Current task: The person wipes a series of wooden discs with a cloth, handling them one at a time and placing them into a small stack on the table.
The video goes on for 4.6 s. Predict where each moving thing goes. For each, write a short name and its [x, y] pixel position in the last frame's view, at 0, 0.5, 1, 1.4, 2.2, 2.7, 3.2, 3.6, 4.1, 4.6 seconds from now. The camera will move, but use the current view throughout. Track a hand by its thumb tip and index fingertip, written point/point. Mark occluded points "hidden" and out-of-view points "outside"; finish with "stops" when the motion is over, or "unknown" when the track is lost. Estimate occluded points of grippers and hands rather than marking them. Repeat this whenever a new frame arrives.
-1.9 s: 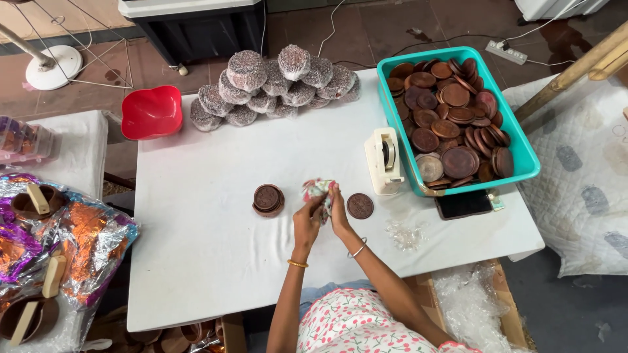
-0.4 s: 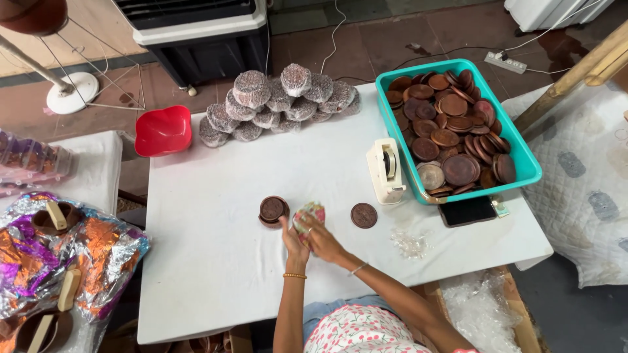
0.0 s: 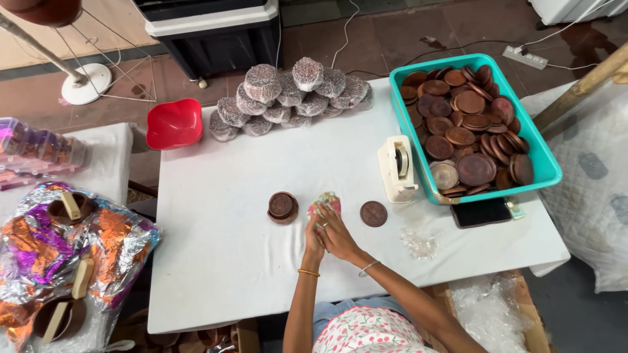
floral cloth: [325, 204] [329, 207] [320, 204] [307, 211] [385, 226] [349, 214] [319, 215] [325, 210] [312, 214] [323, 213]
reddish-brown wooden disc: hidden [326, 223] [315, 215] [355, 206] [368, 209] [329, 218] [321, 229] [328, 220] stops
left hand: [313, 213]/[323, 206] [318, 215]/[327, 222] [295, 208]/[319, 202] [314, 203]/[323, 189] [313, 214]/[313, 209] [323, 224]/[320, 221] [321, 232]/[324, 229] [326, 229]/[327, 213] [327, 233]/[325, 232] [328, 228]/[327, 219]
right hand: [319, 225]/[311, 207] [326, 206]/[327, 202] [325, 198]/[320, 193] [318, 230]/[324, 212] [361, 221]/[367, 203] [335, 218]/[342, 211] [321, 215]/[317, 215] [344, 190]/[331, 203] [310, 220]/[315, 223] [334, 189]/[326, 202]

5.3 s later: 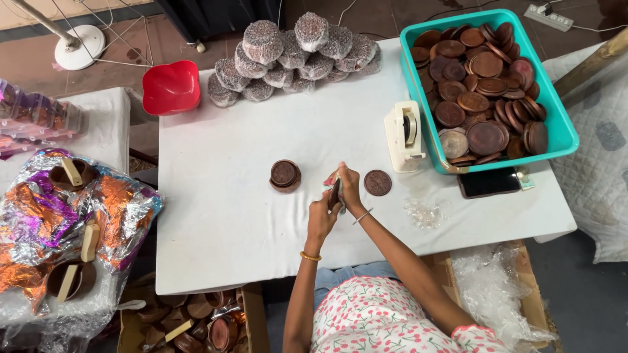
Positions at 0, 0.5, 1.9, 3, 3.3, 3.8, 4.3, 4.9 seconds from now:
floral cloth: [333, 182] [317, 198] [312, 175] [328, 182] [337, 199] [335, 212] stops
reddish-brown wooden disc: [335, 193] [303, 193] hidden [315, 187] [319, 191] [282, 179] stops
left hand: [339, 202]/[334, 198] [302, 188]/[299, 176] [310, 185]/[326, 173] [306, 193]/[319, 191] [307, 192]/[319, 191] [286, 186]/[281, 184] [288, 184]/[260, 181] [293, 182]/[279, 175]
right hand: [342, 162]/[335, 182] [309, 208]/[309, 190] [311, 201]/[299, 190] [320, 194]/[324, 175] [341, 182]/[341, 181] [339, 197]/[340, 197] stops

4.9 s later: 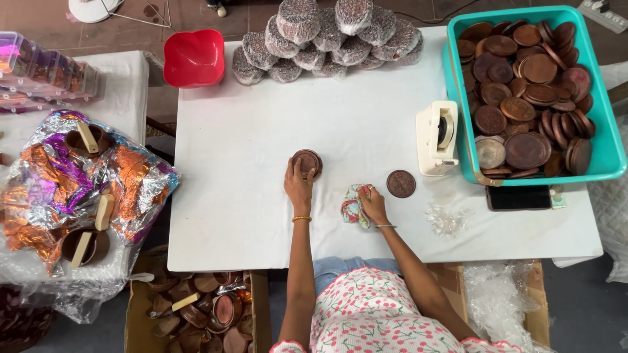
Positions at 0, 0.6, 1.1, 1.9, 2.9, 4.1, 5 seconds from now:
floral cloth: [355, 205] [379, 147] stops
reddish-brown wooden disc: [306, 164] [306, 167] [346, 189] [378, 182] [369, 190] [364, 181] hidden
small dark wooden disc: hidden hidden hidden [354, 188] [314, 192] stops
brown wooden disc: hidden hidden hidden hidden [351, 188] [302, 172] [342, 190]
stack of wooden discs: [307, 167] [307, 171] [346, 194] [352, 198] stops
left hand: [313, 170]/[299, 160] [322, 179]/[288, 166] [346, 209]/[339, 169] [356, 204]/[348, 172] [354, 204]/[348, 172] [311, 179]/[294, 168] [347, 208]/[338, 178]
right hand: [359, 188]/[360, 189] [371, 194]/[380, 184] [346, 214]/[348, 171] [364, 199]/[379, 166] [363, 210]/[370, 174] [355, 200]/[362, 162] [352, 218]/[367, 166]

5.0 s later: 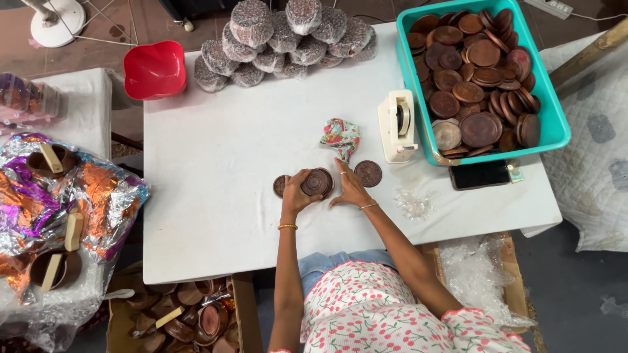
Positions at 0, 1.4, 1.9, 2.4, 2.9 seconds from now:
small dark wooden disc: [284, 186] [300, 176] [322, 179] [318, 181] [319, 185]
left hand: [322, 199]/[310, 170] [313, 184]/[291, 159] [327, 197]/[315, 160] [327, 203]/[303, 162] [329, 206]/[310, 168]
right hand: [329, 209]/[338, 157] [323, 205]/[331, 163] [320, 205]/[329, 162] [328, 200]/[310, 165] [329, 200]/[315, 169]

